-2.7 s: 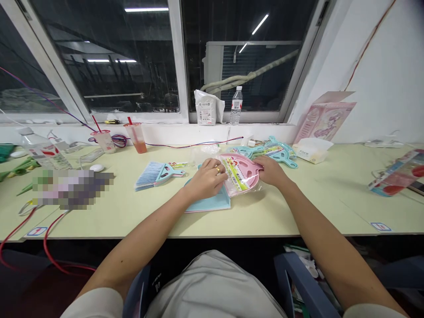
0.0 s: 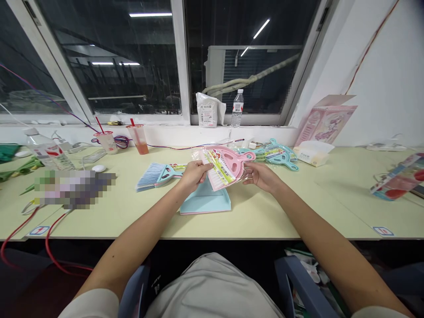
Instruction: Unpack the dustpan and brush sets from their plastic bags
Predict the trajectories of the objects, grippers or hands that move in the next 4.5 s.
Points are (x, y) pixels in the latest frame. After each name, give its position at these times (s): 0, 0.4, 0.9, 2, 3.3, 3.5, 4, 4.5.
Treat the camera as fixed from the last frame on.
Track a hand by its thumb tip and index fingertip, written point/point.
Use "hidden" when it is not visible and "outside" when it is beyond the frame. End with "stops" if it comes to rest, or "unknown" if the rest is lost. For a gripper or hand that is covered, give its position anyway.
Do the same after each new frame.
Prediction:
pink dustpan and brush set: (225, 165) (224, 166) (234, 186) (170, 138) (211, 163) (213, 163) (219, 157) (219, 159)
clear plastic bag: (234, 171) (233, 172) (239, 190) (215, 150) hidden hidden (196, 158) (196, 158)
yellow-green paper label: (219, 166) (219, 167) (225, 184) (165, 140) (189, 162) (191, 163) (185, 165) (181, 166)
left hand: (215, 165)/(210, 169) (215, 166)/(208, 156) (222, 178)/(222, 166) (164, 144)/(154, 144) (188, 163)/(184, 152) (185, 159)/(184, 155) (167, 156)/(169, 158) (174, 161)/(175, 163)
right hand: (244, 165)/(243, 167) (242, 167)/(240, 167) (250, 162)/(248, 163) (231, 152)/(232, 150) (220, 169)/(219, 168) (222, 167)/(223, 166) (231, 162)/(230, 161) (230, 162)/(229, 162)

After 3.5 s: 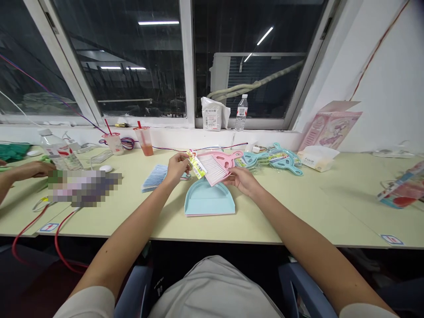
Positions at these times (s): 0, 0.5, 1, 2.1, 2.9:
yellow-green paper label: (196, 165) (190, 167) (185, 168) (185, 167) hidden
left hand: (191, 161)/(189, 157) (172, 158)/(174, 159) (179, 163)/(180, 165) (180, 164)/(179, 167) (193, 159)/(197, 156)
right hand: (227, 170)/(228, 169) (235, 165)/(235, 164) stops

